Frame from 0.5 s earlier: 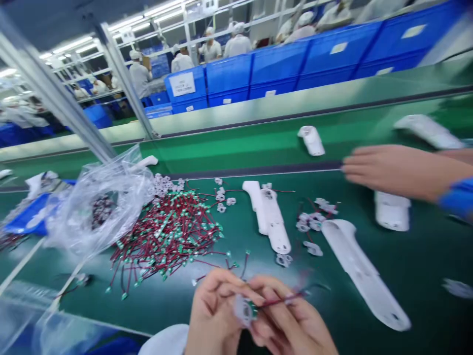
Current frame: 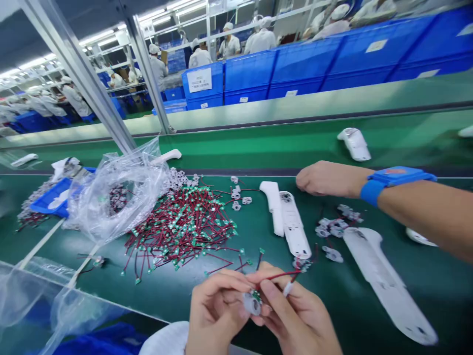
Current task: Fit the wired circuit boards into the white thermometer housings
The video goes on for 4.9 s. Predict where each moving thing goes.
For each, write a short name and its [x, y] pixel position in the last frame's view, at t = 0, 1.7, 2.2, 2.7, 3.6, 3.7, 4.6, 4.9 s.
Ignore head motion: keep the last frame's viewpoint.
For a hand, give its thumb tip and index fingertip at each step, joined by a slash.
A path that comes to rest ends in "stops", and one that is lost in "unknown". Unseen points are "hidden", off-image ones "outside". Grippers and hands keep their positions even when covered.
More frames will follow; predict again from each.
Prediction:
wired circuit board with grey holder: [253, 302] [241, 264] [249, 265] [250, 262] [286, 296] [291, 296] [280, 305] [291, 303]
left hand: [247, 303]/[246, 289] [235, 257]/[238, 262] [248, 264]/[244, 272] [251, 258]/[246, 262] [285, 298]/[272, 288] [296, 306]/[279, 276] [269, 277]/[280, 252] [278, 271]/[289, 239]

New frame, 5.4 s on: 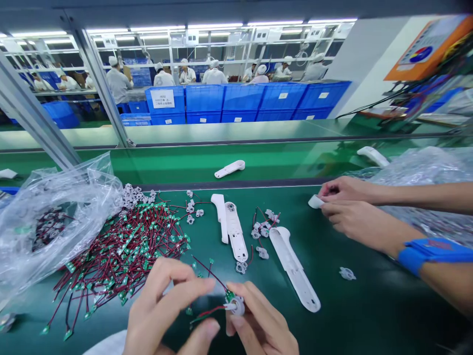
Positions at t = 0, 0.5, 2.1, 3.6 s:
wired circuit board with grey holder: [223, 308] [227, 314] [237, 293] [217, 266]
white thermometer housing: [294, 268] [294, 268] [227, 320] [218, 314]
left hand: [208, 312]/[216, 284] [215, 310]/[233, 309] [226, 291]/[244, 299] [217, 257]/[221, 240]

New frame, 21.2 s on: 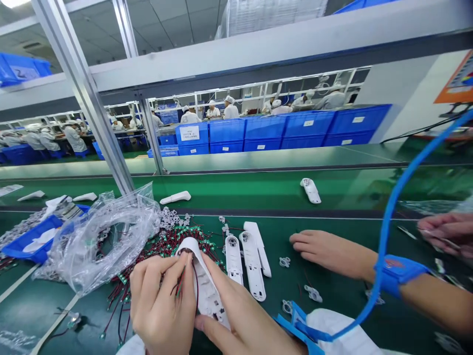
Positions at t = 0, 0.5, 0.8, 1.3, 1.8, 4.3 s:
wired circuit board with grey holder: [186, 256] [215, 251] [241, 269] [245, 253] [252, 232] hidden
white thermometer housing: [208, 291] [243, 305] [283, 326] [283, 298] [274, 270] hidden
left hand: [185, 257]/[190, 257] [217, 251]/[215, 237] [241, 265]/[244, 253] [248, 262]/[257, 243] [246, 226]/[255, 228] [276, 210]/[271, 207]
right hand: [204, 314]/[196, 248] [234, 281]/[219, 250] [247, 276]/[231, 247] [243, 258]/[227, 245] [240, 232]/[229, 226] unknown

